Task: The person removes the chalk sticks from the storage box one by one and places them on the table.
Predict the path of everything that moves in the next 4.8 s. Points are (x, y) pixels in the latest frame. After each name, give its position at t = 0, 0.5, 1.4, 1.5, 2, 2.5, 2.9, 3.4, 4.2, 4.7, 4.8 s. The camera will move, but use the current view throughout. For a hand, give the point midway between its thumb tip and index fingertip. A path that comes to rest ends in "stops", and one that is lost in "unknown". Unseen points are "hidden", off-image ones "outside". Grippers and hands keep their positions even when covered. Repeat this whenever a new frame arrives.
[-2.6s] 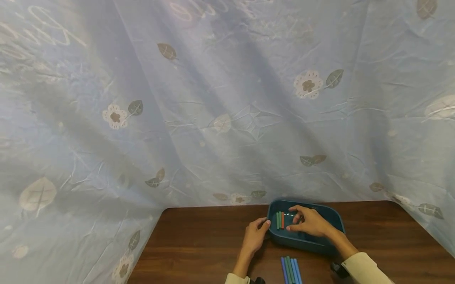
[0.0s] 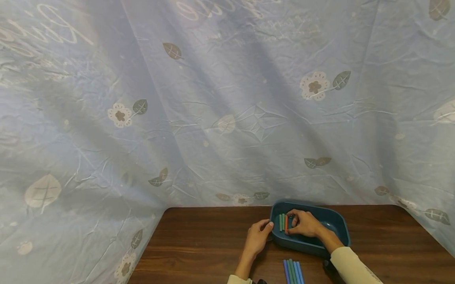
orange chalk stick: (287, 223) (287, 222) (289, 225) (289, 226) (292, 233) (296, 243) (297, 254) (300, 265) (305, 275) stops
right hand: (284, 223) (285, 220) (288, 223) (288, 224) (291, 231) (295, 241) (295, 251) (299, 261) (303, 272) stops

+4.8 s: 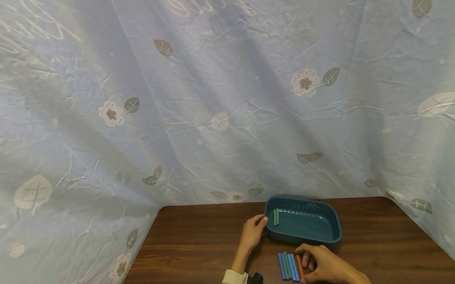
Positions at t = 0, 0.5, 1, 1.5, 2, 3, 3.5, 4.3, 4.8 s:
right hand: (297, 263) (298, 262) (297, 258) (294, 249) (291, 238) (279, 214) (278, 211) (277, 215) (276, 217)

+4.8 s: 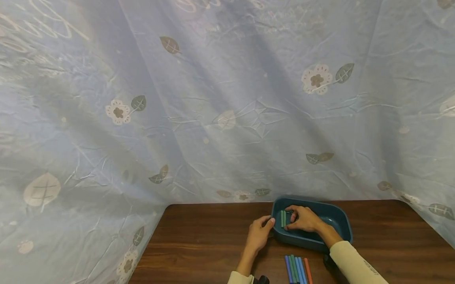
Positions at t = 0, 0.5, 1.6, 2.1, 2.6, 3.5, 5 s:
green chalk stick: (285, 219) (286, 219) (290, 221) (297, 232) (302, 248) (313, 270) (314, 272)
right hand: (283, 219) (284, 218) (289, 220) (296, 230) (302, 246) (312, 267) (313, 269)

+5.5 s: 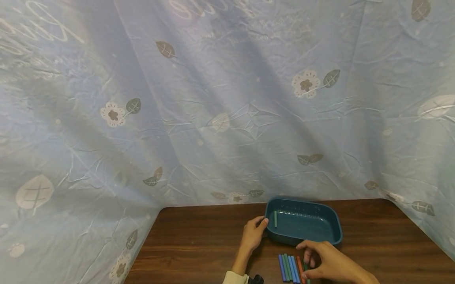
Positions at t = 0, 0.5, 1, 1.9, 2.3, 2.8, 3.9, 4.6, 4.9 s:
green chalk stick: (276, 219) (276, 219) (276, 219) (276, 219) (276, 219) (275, 219) (276, 218) (280, 220) (285, 223)
right hand: (298, 259) (288, 237) (277, 219) (275, 216) (274, 217) (274, 218) (274, 216) (278, 217) (283, 221)

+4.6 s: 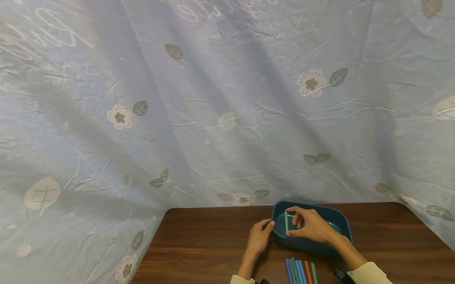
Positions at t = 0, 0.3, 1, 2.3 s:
green chalk stick: (287, 222) (291, 226) (306, 246) (319, 274)
right hand: (285, 220) (290, 224) (305, 244) (318, 271)

